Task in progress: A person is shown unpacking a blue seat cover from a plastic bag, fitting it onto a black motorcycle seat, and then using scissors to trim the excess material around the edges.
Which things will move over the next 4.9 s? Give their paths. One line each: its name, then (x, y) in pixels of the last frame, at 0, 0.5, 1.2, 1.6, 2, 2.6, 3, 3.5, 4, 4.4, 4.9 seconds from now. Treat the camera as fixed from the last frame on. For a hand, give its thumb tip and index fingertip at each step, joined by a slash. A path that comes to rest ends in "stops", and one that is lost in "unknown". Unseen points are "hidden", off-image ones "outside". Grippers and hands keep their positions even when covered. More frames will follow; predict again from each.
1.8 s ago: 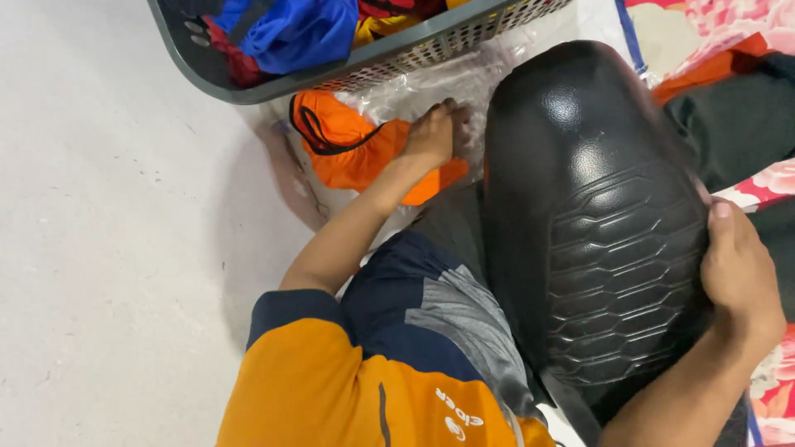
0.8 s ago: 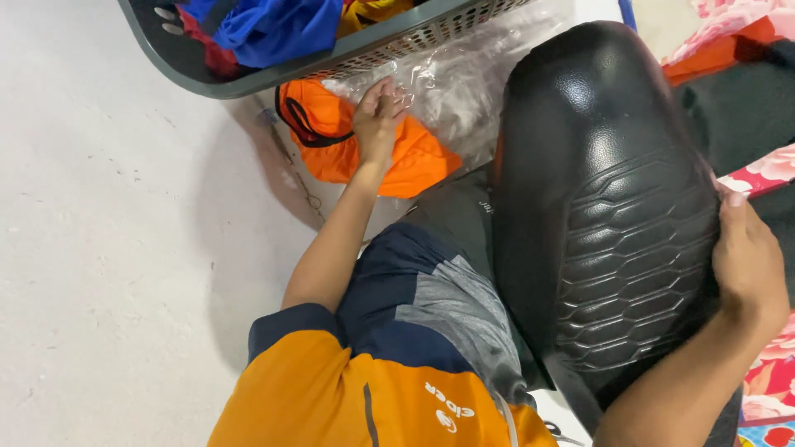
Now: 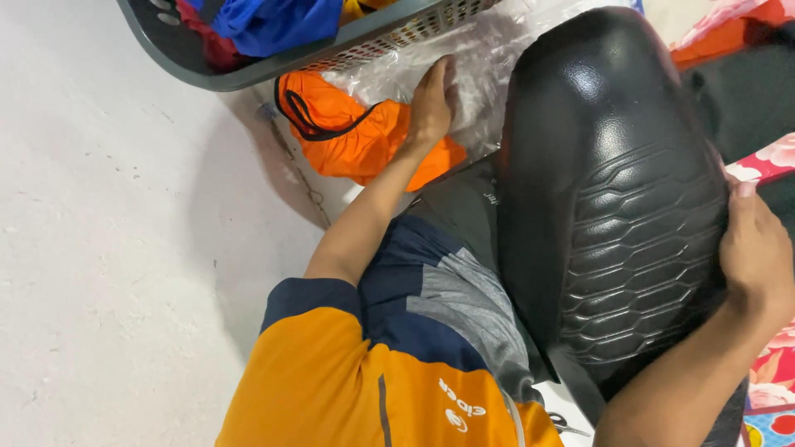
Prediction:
clear plastic bag: (445, 81) (445, 81) (437, 88) (437, 89) (490, 90) (482, 107) (481, 133) (466, 135) (322, 163) (342, 184) (378, 166)
left hand: (447, 85)/(450, 54) (435, 122)/(427, 80) (431, 128)/(433, 121) (415, 111)/(411, 103) (485, 149)/(487, 148) (434, 162)/(432, 163) (466, 175)/(462, 151) (473, 158)/(483, 136) (296, 193)/(305, 178) (404, 173)/(397, 171) (317, 82)/(312, 70)
right hand: (751, 180)/(715, 161) (752, 181)/(716, 166) (753, 180)/(718, 166) (757, 178)/(726, 172) (757, 183)/(726, 180) (760, 191)/(735, 184) (779, 223)/(738, 210) (763, 213)/(732, 203) (763, 220)/(734, 203) (771, 221)/(740, 205) (755, 214)/(727, 204)

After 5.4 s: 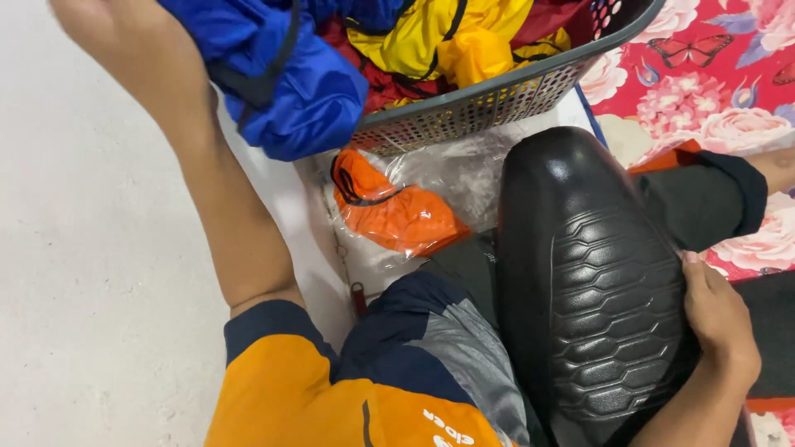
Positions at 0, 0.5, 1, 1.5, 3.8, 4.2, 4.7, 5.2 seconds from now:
blue seat cover with black trim: (283, 77) (592, 54) outside outside outside outside outside outside
left hand: outside/(181, 22) outside/(681, 9) outside outside outside outside outside outside
right hand: (694, 254)/(684, 260) (689, 248)/(680, 252) outside outside outside outside outside outside

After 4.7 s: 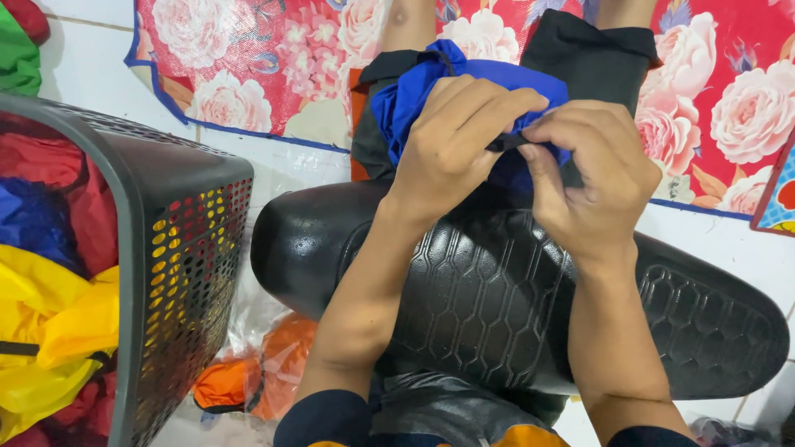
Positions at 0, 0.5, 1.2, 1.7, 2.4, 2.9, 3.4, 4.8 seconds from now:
blue seat cover with black trim: (478, 93) (497, 93) (529, 83) (488, 77) (514, 84) (527, 160) (555, 186) (531, 182)
black-handled scissors: (671, 405) (671, 405) (671, 405) (671, 405) (671, 405) (671, 405) (671, 405) outside
left hand: (501, 107)/(539, 106) (534, 138)/(511, 124) (528, 112)/(527, 109) (535, 118)/(533, 117) (538, 135)/(547, 114) (536, 131)/(563, 117) (526, 147)/(551, 135) (556, 184)/(569, 146)
right hand: (532, 129)/(534, 137) (556, 124)/(560, 127) (534, 134)/(573, 122) (540, 130)/(567, 134) (537, 146)/(585, 142) (794, 325)/outside (610, 420)/(613, 424) outside

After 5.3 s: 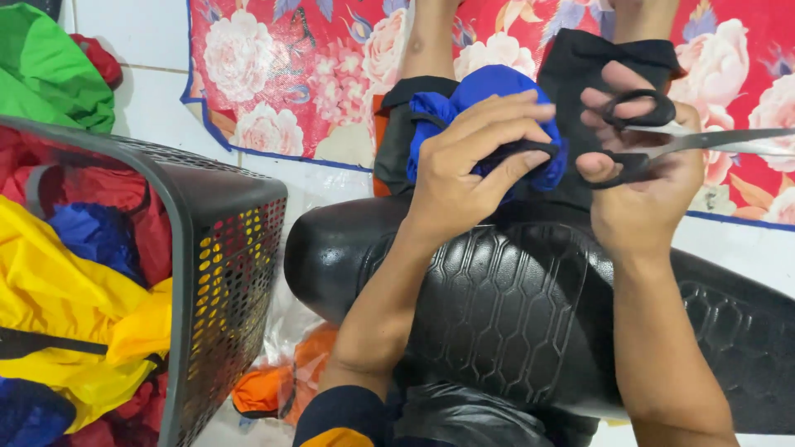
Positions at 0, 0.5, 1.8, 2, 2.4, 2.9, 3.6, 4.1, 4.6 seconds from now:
blue seat cover with black trim: (487, 112) (501, 110) (504, 111) (505, 109) (515, 112) (503, 113) stops
black-handled scissors: (677, 139) (647, 156) (645, 154) (636, 144) (665, 151) (625, 138) (644, 152) (669, 159) (638, 157)
left hand: (544, 150)/(547, 141) (558, 152)/(550, 149) (557, 148)/(565, 135) (552, 145)/(563, 136) (556, 149)/(573, 148) (555, 165)/(564, 157) (554, 160)/(559, 156) (548, 155)/(559, 154) (547, 161)/(552, 156)
right hand: (586, 155)/(628, 113) (560, 160)/(651, 126) (583, 138)/(645, 142) (572, 145)/(648, 133) (595, 154)/(668, 134) (571, 168)/(644, 140) (576, 163)/(640, 147) (600, 157)/(666, 143) (571, 155)/(637, 144)

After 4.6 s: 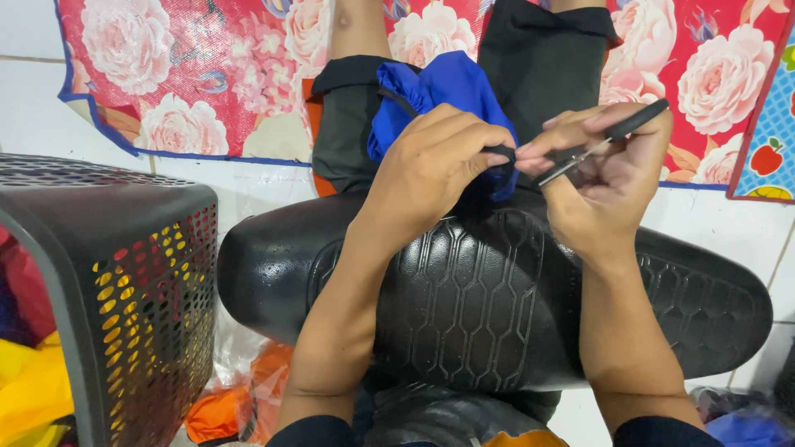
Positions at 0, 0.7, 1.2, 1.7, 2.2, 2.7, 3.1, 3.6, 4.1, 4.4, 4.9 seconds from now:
blue seat cover with black trim: (443, 102) (443, 102) (446, 101) (448, 104) (451, 109) (452, 117) (448, 114) (443, 114) stops
black-handled scissors: (600, 147) (574, 137) (595, 134) (608, 132) (594, 138) (636, 133) (604, 173) (558, 194) (550, 197) (550, 199) (554, 204)
left hand: (503, 155)/(508, 149) (507, 158)/(503, 155) (498, 156)/(501, 156) (520, 183)/(533, 163) (517, 172)/(519, 169) (498, 180)/(495, 186) (486, 160)/(483, 168) (488, 159)/(483, 171) (488, 166)/(483, 180) (479, 176)/(489, 182) (476, 180)/(486, 189)
right hand: (528, 146)/(599, 132) (541, 155)/(584, 144) (542, 154)/(587, 136) (555, 142)/(607, 131) (560, 165)/(595, 137) (591, 177)/(654, 136) (601, 231)/(650, 174) (573, 246)/(609, 212) (566, 247)/(604, 229) (566, 248)/(619, 231) (575, 247)/(621, 230)

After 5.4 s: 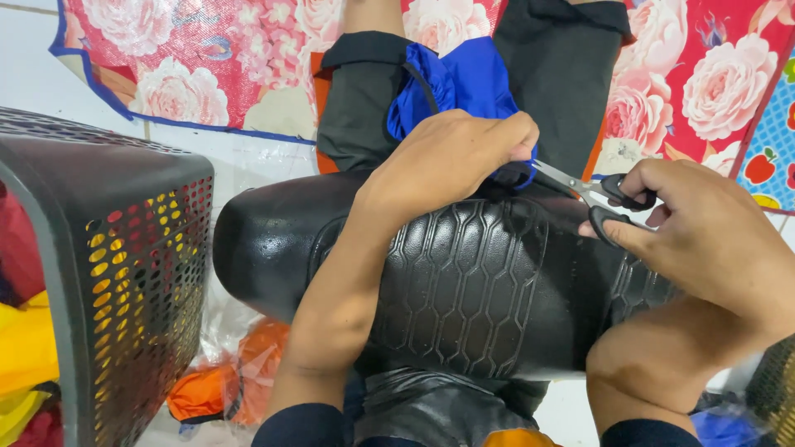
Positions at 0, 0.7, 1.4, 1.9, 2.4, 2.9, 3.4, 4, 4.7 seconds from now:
blue seat cover with black trim: (457, 93) (451, 91) (443, 88) (441, 88) (445, 90) (440, 90) (447, 93) (430, 116) (444, 72)
black-handled scissors: (584, 189) (587, 181) (571, 172) (570, 166) (560, 161) (559, 154) (659, 110) (635, 146) (578, 138)
left hand: (521, 149)/(501, 153) (512, 165)/(529, 121) (505, 168)/(533, 102) (502, 163)/(530, 89) (494, 163)/(525, 83) (492, 157)/(519, 81) (507, 146)/(507, 119) (492, 136)/(483, 65) (514, 126)/(496, 58)
right hand: (594, 233)/(630, 206) (599, 237)/(636, 188) (583, 217)/(624, 172) (602, 199)/(620, 165) (601, 184)/(617, 162) (589, 179)/(609, 157) (602, 133)/(627, 96) (591, 189)/(692, 161) (568, 172)/(637, 168)

